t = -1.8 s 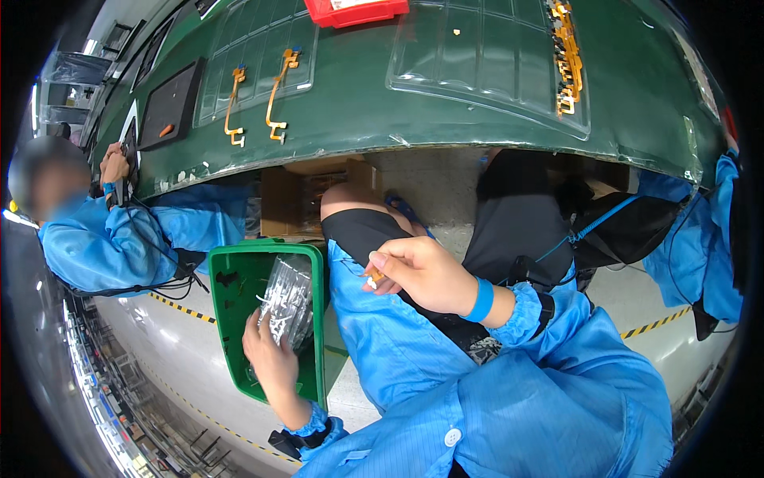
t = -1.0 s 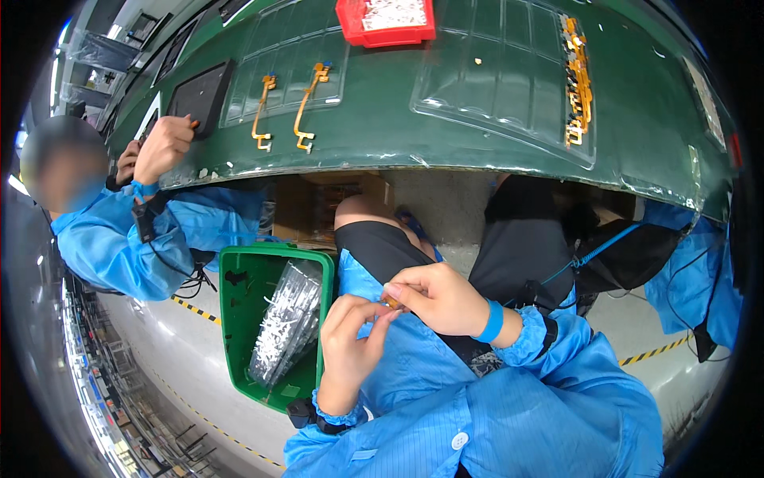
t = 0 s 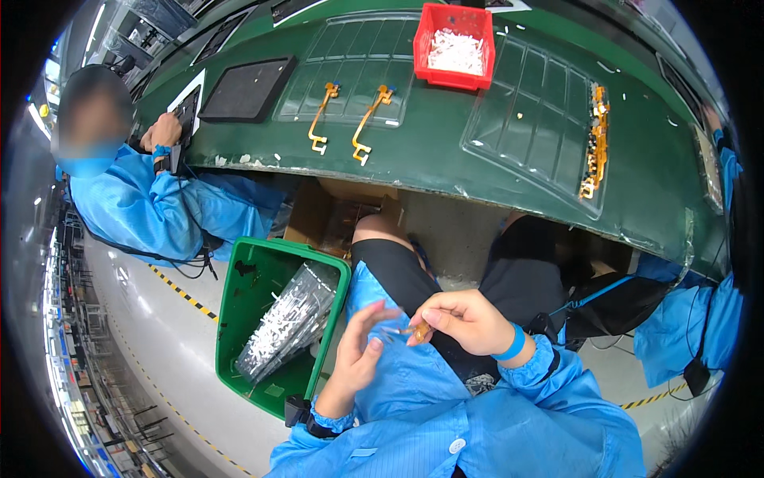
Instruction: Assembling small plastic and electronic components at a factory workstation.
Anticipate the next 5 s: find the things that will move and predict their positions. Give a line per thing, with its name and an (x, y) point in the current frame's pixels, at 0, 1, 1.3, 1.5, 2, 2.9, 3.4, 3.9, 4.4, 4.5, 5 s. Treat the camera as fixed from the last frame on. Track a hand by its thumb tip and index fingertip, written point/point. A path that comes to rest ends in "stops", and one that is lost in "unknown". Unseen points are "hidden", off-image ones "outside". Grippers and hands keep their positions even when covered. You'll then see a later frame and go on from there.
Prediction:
left hand: (379, 336)/(377, 306) (388, 304)/(383, 291) (417, 326)/(416, 311) (410, 326)/(414, 312) (397, 338)/(392, 323) (398, 335)/(388, 325) (413, 341)/(408, 335) (304, 317)/(304, 316) (373, 331)/(387, 313) (380, 330)/(400, 331) (411, 324)/(410, 317)
right hand: (428, 314)/(410, 325) (439, 338)/(428, 337) (431, 326)/(426, 322) (432, 327)/(427, 323) (423, 336)/(416, 331) (428, 340)/(420, 335) (429, 343)/(420, 336) (437, 341)/(426, 336) (437, 351)/(429, 349) stops

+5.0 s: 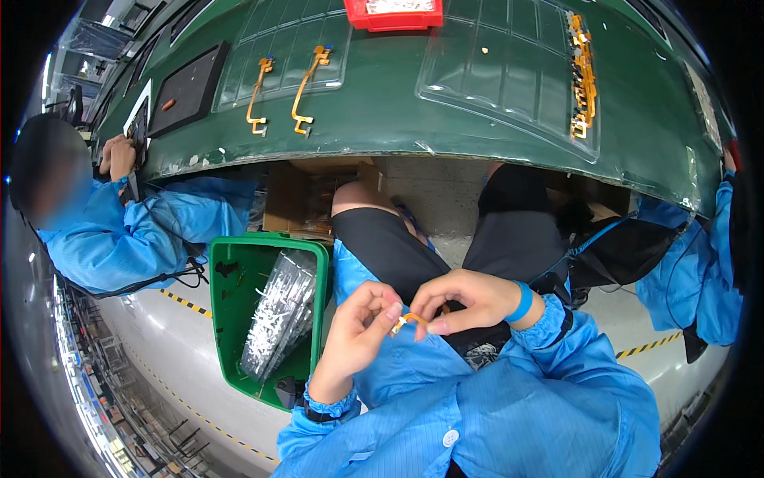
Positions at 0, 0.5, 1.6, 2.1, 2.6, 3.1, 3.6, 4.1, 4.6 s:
orange flex cable: (409, 318) (405, 305) (405, 313) (397, 313) (392, 261) (383, 259) (322, 234) (219, 105) (226, 110)
left hand: (396, 306)/(394, 298) (413, 312)/(400, 307) (408, 319)/(401, 314) (386, 310)/(380, 310) (287, 351)/(287, 337) (341, 275)/(358, 255) (303, 241)/(303, 224) (199, 110)/(205, 102) (224, 81)/(225, 76)
right hand: (430, 330)/(418, 327) (420, 307)/(410, 306) (422, 317)/(407, 314) (418, 312)/(404, 309) (414, 271)/(404, 266) (395, 280)/(392, 276) (362, 272)/(359, 268) (362, 266)/(355, 258) (378, 265)/(372, 262)

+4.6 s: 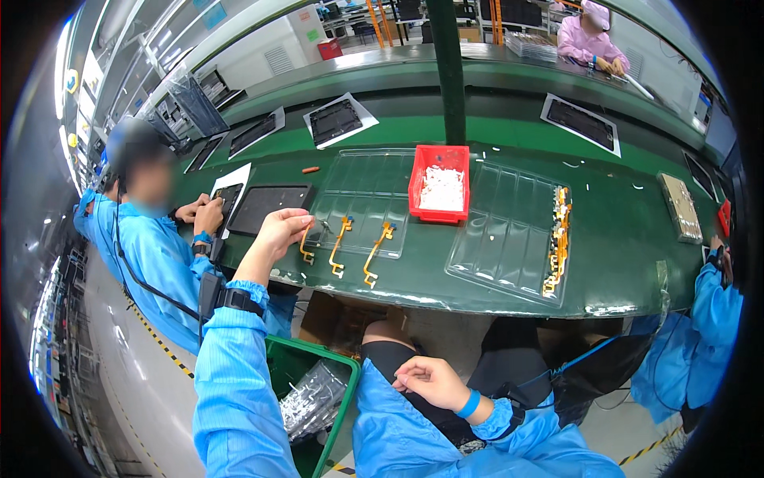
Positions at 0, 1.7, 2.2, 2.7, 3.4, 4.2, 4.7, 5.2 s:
orange flex cable: (306, 241) (342, 240) (342, 240) (342, 240) (342, 240) (342, 240) hidden hidden
orange flex cable: hidden hidden hidden hidden hidden (548, 249) (537, 239) (576, 197)
left hand: (308, 218)/(307, 212) (547, 281)/(545, 277) (554, 283)/(549, 277) (541, 280)/(541, 279) (548, 259)/(543, 265) (542, 261)/(539, 263) (531, 248)/(530, 251) (563, 202)/(563, 212)
right hand: (401, 378)/(397, 376) (567, 289)/(565, 266) (568, 284)/(570, 253) (567, 282)/(562, 248) (561, 278)/(560, 246) (549, 283)/(548, 273) stops

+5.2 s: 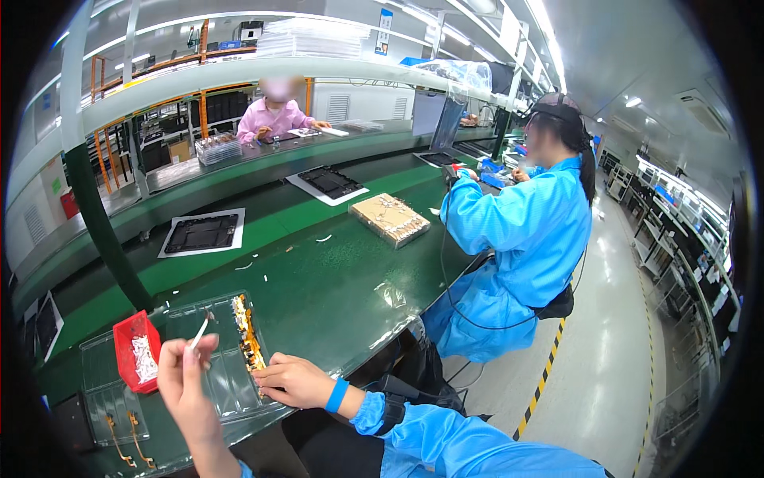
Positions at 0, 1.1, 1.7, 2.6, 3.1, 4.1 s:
orange flex cable: (201, 332) outside outside outside outside outside
left hand: (188, 346)/(197, 353) outside outside outside unknown
right hand: (267, 392)/(260, 383) outside outside outside outside outside

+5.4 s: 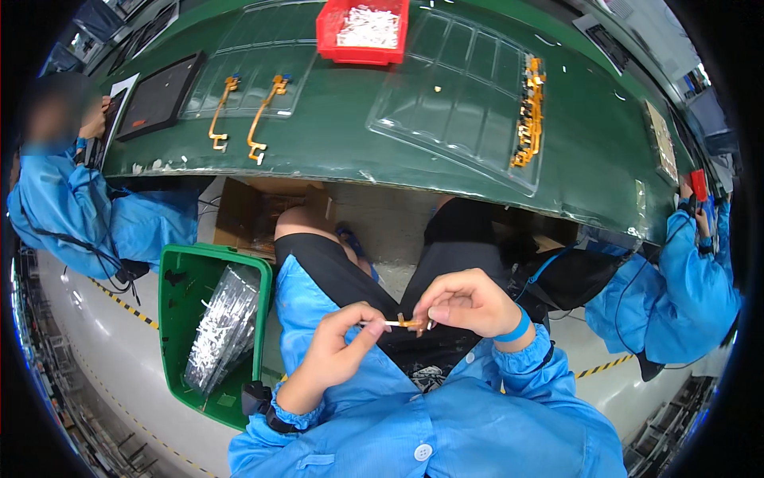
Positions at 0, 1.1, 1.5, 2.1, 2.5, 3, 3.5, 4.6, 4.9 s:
orange flex cable: (400, 324) (390, 311) (407, 287) (390, 312) (394, 318) (384, 293) (375, 291) (358, 317) (364, 313)
left hand: (382, 324)/(381, 328) (373, 316)/(381, 307) (195, 332)/(188, 327) (361, 296)/(377, 299) (390, 310)/(388, 318) (382, 309)/(377, 304) (373, 312)/(366, 305) (264, 313)/(267, 312) (230, 324)/(232, 324)
right hand: (431, 308)/(415, 304) (409, 318)/(400, 312) (424, 300)/(412, 298) (421, 318)/(411, 318) (408, 320)/(400, 322) (399, 305)/(388, 303) (388, 310)/(377, 310) (375, 316)/(368, 317) (378, 311)/(375, 313)

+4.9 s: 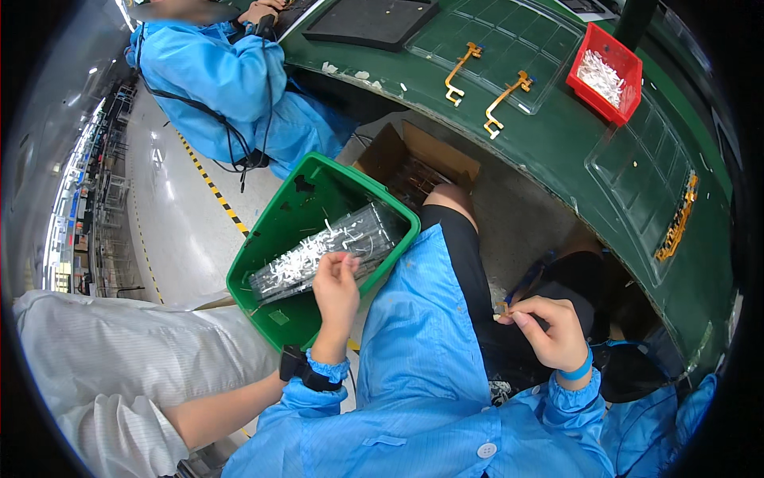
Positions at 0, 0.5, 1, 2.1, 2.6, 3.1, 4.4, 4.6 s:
orange flex cable: (503, 312) (513, 305) (515, 304) (667, 297) (700, 259) (673, 308) (623, 154) (627, 159)
left hand: (347, 257)/(348, 258) (308, 268)/(309, 267) (323, 256)/(323, 260) (601, 240)/(607, 231) (477, 316)/(472, 313) (439, 322)/(438, 317) (617, 130)/(616, 134) (614, 129)/(616, 125)
right hand: (517, 315)/(510, 316) (526, 310)/(521, 310) (529, 311)/(522, 309) (687, 276)/(679, 271) (703, 271)/(698, 261) (689, 300)/(688, 292) (631, 141)/(619, 139) (633, 140)/(622, 143)

